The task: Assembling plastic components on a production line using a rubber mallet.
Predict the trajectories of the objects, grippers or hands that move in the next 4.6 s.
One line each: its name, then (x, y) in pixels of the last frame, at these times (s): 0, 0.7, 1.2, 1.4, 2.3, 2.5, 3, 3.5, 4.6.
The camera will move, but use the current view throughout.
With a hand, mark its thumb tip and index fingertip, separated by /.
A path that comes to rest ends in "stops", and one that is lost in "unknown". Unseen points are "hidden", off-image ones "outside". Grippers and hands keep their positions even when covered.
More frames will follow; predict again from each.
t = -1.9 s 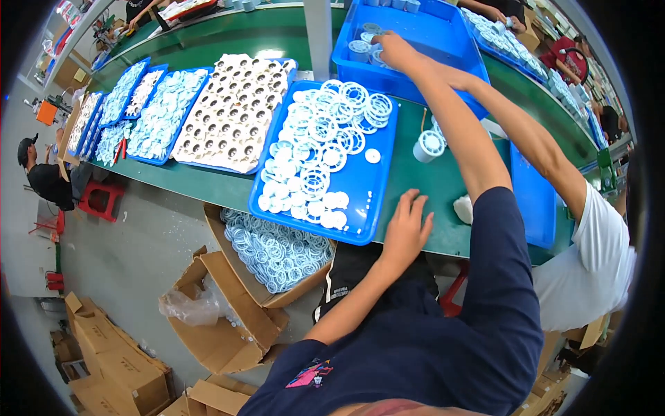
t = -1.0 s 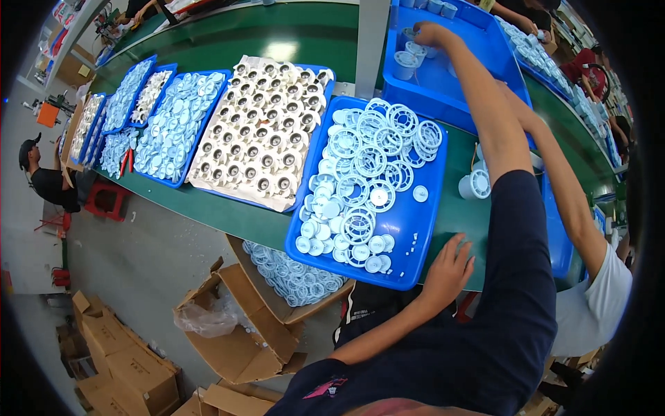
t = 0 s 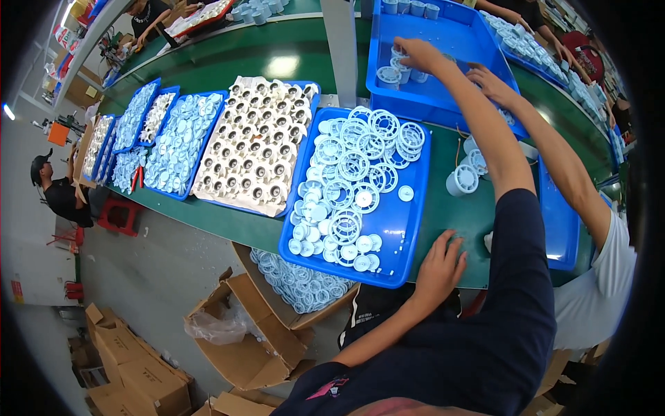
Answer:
light blue cylindrical housing with wire: hidden hidden hidden hidden hidden (445, 64) (444, 246) (443, 238) (445, 248)
light blue cylindrical housing with wire: hidden hidden hidden hidden (443, 78) (461, 83) (471, 156) (469, 238) (471, 243)
light blue cylindrical housing with wire: (389, 78) (389, 78) (389, 78) (392, 79) (414, 50) (421, 47) (435, 226) (435, 217) (435, 217)
light blue cylindrical housing with wire: hidden hidden hidden hidden (421, 68) (431, 71) (457, 211) (459, 219) (459, 219)
light blue cylindrical housing with wire: (477, 162) (477, 162) (477, 162) (477, 162) (477, 162) (477, 162) (477, 162) (477, 162) (489, 201)
left hand: (462, 254)/(458, 238) (461, 253)/(458, 239) (462, 253)/(460, 237) (460, 253)/(457, 237) (460, 252)/(458, 238) (456, 251)/(455, 238) (449, 269)/(434, 242) (449, 251)/(436, 226) (452, 260)/(441, 231)
right hand: (401, 60)/(398, 52) (398, 69)/(400, 66) (393, 80)/(396, 69) (394, 79)/(392, 69) (424, 61)/(417, 47) (439, 63)/(425, 40) (451, 241)/(441, 222) (468, 258)/(472, 239) (488, 220)/(492, 199)

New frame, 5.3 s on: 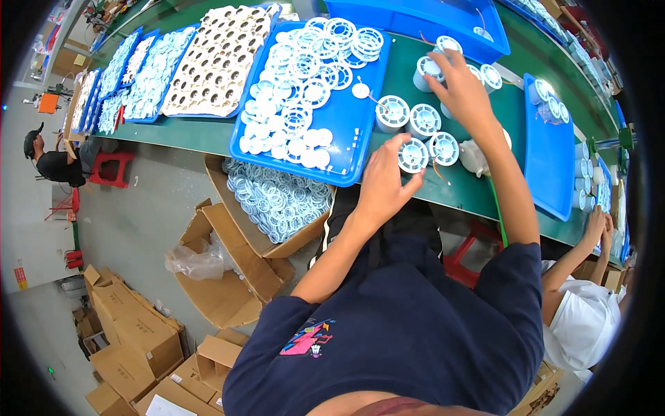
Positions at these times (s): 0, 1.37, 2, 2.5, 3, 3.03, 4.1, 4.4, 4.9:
light blue cylindrical housing with wire: (412, 156) (407, 169) (410, 168) (411, 169) (404, 170) (403, 171) (413, 178) (411, 174) (407, 178)
light blue spoked plastic ring: hidden (361, 46) (368, 44) (496, 124) (505, 115) (504, 114) (414, 174) (412, 169) (412, 177)
small pale plastic disc: (361, 90) (407, 165) (411, 165) (411, 166) (405, 170) (405, 170) (414, 176) (412, 171) (409, 177)
left hand: (419, 174)/(406, 137) (413, 185)/(391, 152) (421, 191)/(403, 145) (417, 179)/(413, 151) (412, 183)/(409, 161) (411, 183)/(408, 160) (418, 194)/(395, 155) (420, 189)/(393, 153) (417, 194)/(397, 160)
right hand: (426, 79)/(427, 62) (408, 124)/(404, 114) (378, 48)/(370, 38) (487, 133)/(496, 130) (496, 119)/(505, 110) (496, 120)/(504, 108) (398, 190)/(426, 162) (396, 185)/(424, 157) (461, 182)/(486, 166)

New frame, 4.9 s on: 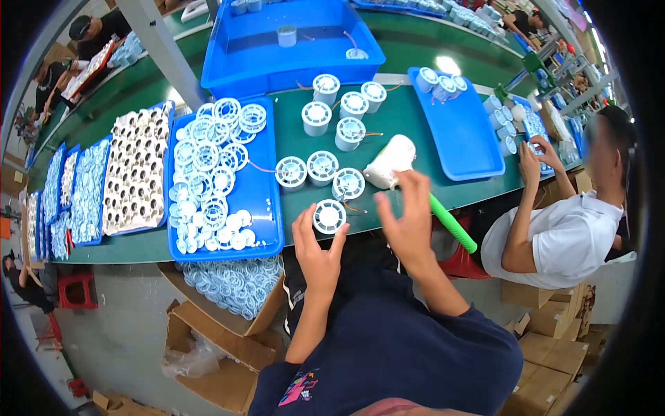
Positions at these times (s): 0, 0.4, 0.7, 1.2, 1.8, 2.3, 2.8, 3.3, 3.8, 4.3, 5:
mallet with green handle and wrapped white head: (409, 182) (415, 171) (430, 203) (431, 203) (447, 195) (428, 193) (440, 159) (408, 144) stops
light blue cylindrical housing with wire: (329, 217) (364, 199) (366, 194) (366, 198) (369, 204) (370, 207) (372, 208) (368, 201) (369, 205) (413, 162) (399, 91)
light blue spoked plastic ring: (329, 216) (364, 199) (366, 194) (367, 199) (370, 203) (370, 206) (374, 207) (368, 199) (369, 203) (422, 161) (400, 87)
small pale plastic disc: (329, 216) (364, 197) (367, 191) (367, 197) (370, 203) (370, 206) (374, 208) (367, 200) hidden hidden hidden
left hand: (345, 226)/(314, 206) (370, 212)/(352, 182) (376, 208)/(359, 176) (373, 213)/(361, 176) (374, 221)/(353, 172) (373, 227)/(356, 170) (370, 228)/(363, 179) (368, 222)/(358, 188) (336, 213)/(327, 198) (335, 177)/(317, 173) (368, 188)/(341, 155)
right hand: (379, 198)/(396, 173) (419, 183)/(427, 171) (431, 215)/(431, 212) (434, 213)/(433, 209) (446, 210)/(442, 204) (436, 207)/(435, 200) (444, 180)/(445, 169) (369, 227)/(365, 191) (368, 226)/(357, 199) (410, 178)/(416, 141) (397, 91)/(406, 71)

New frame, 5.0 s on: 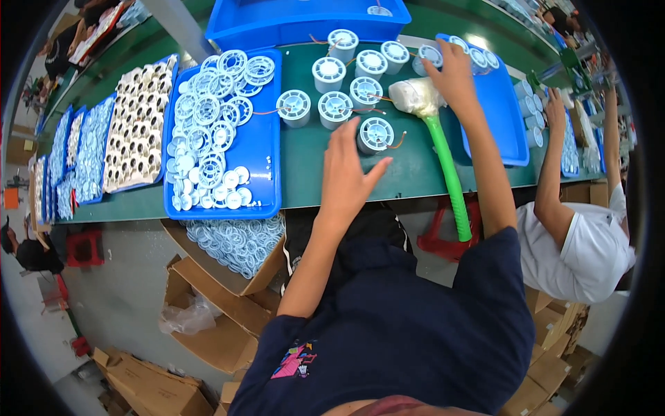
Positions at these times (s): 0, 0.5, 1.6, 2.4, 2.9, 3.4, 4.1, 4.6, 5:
light blue cylindrical housing with wire: (375, 135) (333, 168) (340, 163) (335, 163) stops
light blue spoked plastic ring: (221, 135) (221, 135) (236, 109) (336, 168) (360, 169) (350, 182) (322, 198) (364, 189) (367, 178)
small pale plastic disc: (221, 135) (221, 135) (236, 108) (338, 170) (360, 169) (355, 179) (341, 164) stops
left hand: (383, 159)/(356, 120) (357, 170)/(323, 151) (357, 173)/(326, 147) (314, 176)/(318, 157) (347, 183)/(344, 168) (339, 192)/(334, 178) (313, 209)/(300, 194) (352, 193)/(346, 176) (342, 192)/(318, 161)
right hand: (426, 60)/(438, 40) (258, 109)/(236, 106) (242, 106)/(242, 100) (350, 160)/(342, 165) (356, 175)/(351, 156) (376, 170)/(355, 167) (342, 159)/(337, 148) (365, 211)/(362, 176) (361, 200)/(370, 158)

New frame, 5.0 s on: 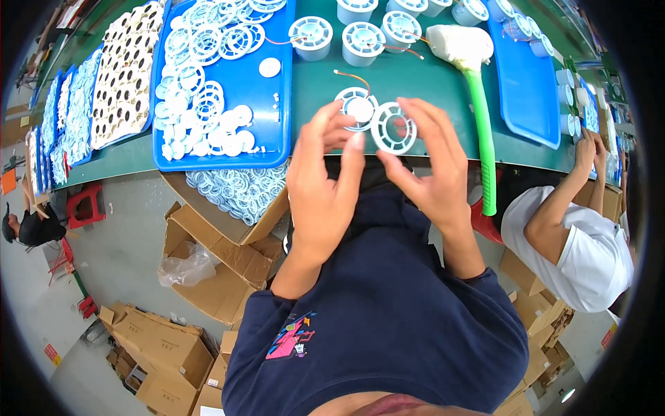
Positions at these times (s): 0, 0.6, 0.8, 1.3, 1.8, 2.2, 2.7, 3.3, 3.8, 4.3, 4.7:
mallet with green handle and wrapped white head: (471, 71) (471, 71) (471, 71) (471, 71) (470, 68) (468, 123) (461, 122) (474, 105) (456, 86) (473, 117) (469, 95)
light blue cylindrical housing with wire: (355, 109) (374, 114) (375, 114) (376, 113) (379, 112) (377, 112) (378, 108) (384, 110) (384, 110) (374, 114) (400, 104)
light blue spoked plastic ring: (394, 128) (377, 114) (378, 114) (379, 113) (383, 111) (382, 112) (381, 106) (388, 109) (387, 108) (375, 113) (398, 103)
small pale plastic disc: (359, 108) (376, 112) (377, 112) (377, 111) (379, 111) (377, 111) (377, 108) (382, 110) (382, 110) (375, 111) (408, 100)
left hand: (361, 142)/(334, 103) (386, 132)/(349, 83) (388, 128)/(350, 86) (393, 125)/(354, 88) (401, 130)/(363, 95) (398, 134)/(360, 93) (384, 131)/(351, 76) (394, 136)/(349, 72) (390, 138)/(347, 72) (383, 135)/(362, 93) (411, 128)/(392, 75)
right hand: (383, 154)/(400, 105) (362, 130)/(389, 94) (369, 130)/(387, 93) (365, 130)/(384, 94) (470, 92)/(490, 76) (473, 140)/(462, 135) (466, 141)/(464, 128) (479, 126)/(470, 113) (463, 111)/(462, 91) (478, 144)/(487, 116) (438, 134)/(466, 77)

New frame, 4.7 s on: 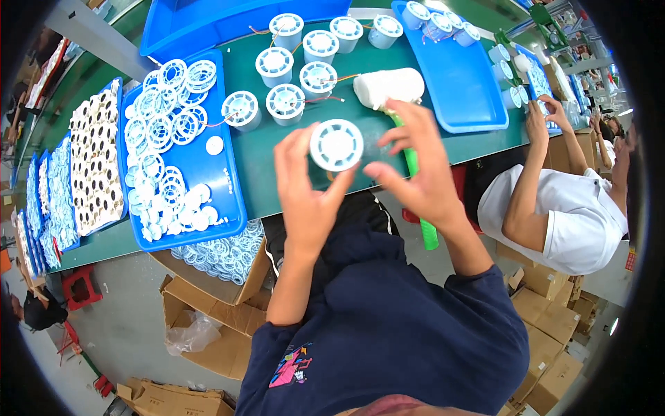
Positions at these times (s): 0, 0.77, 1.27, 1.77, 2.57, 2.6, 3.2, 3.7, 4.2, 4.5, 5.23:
light blue cylindrical housing with wire: (386, 31) (386, 31) (386, 31) (386, 31) (386, 31) (386, 31) (375, 34) (336, 34) (308, 43) (320, 45) (348, 53)
light blue cylindrical housing with wire: (337, 146) (438, 35) stops
light blue cylindrical housing with wire: (286, 104) (286, 104) (291, 116) stops
light blue cylindrical housing with wire: (286, 30) (286, 30) (286, 30) (286, 30) (286, 30) (286, 30) (286, 30) (286, 30) (282, 31) (276, 31) (327, 32)
light blue cylindrical housing with wire: (320, 47) (320, 47) (313, 44) (475, 62) (444, 41) (448, 42) stops
light blue cylindrical housing with wire: (346, 33) (346, 33) (346, 31) (462, 84) (465, 61) (465, 60) (467, 39) stops
light blue spoked plastic ring: (388, 26) (388, 26) (388, 26) (388, 26) (388, 26) (388, 26) hidden hidden (308, 40) hidden hidden
light blue spoked plastic ring: (337, 145) (441, 33) stops
left hand: (349, 167)/(317, 126) (309, 118)/(258, 94) (306, 129)/(270, 107) (307, 130)/(271, 107) (309, 131)/(273, 110) stops
right hand: (371, 167)/(385, 104) (365, 56)/(364, 13) (310, 65)/(313, 32) (458, 58)/(483, 66) (433, 44)/(445, 53) (427, 48)/(433, 58) (349, 38)/(363, 7) (317, 38)/(305, 8) (298, 59)/(279, 19) (276, 51)/(271, 20) (318, 32)/(330, 13)

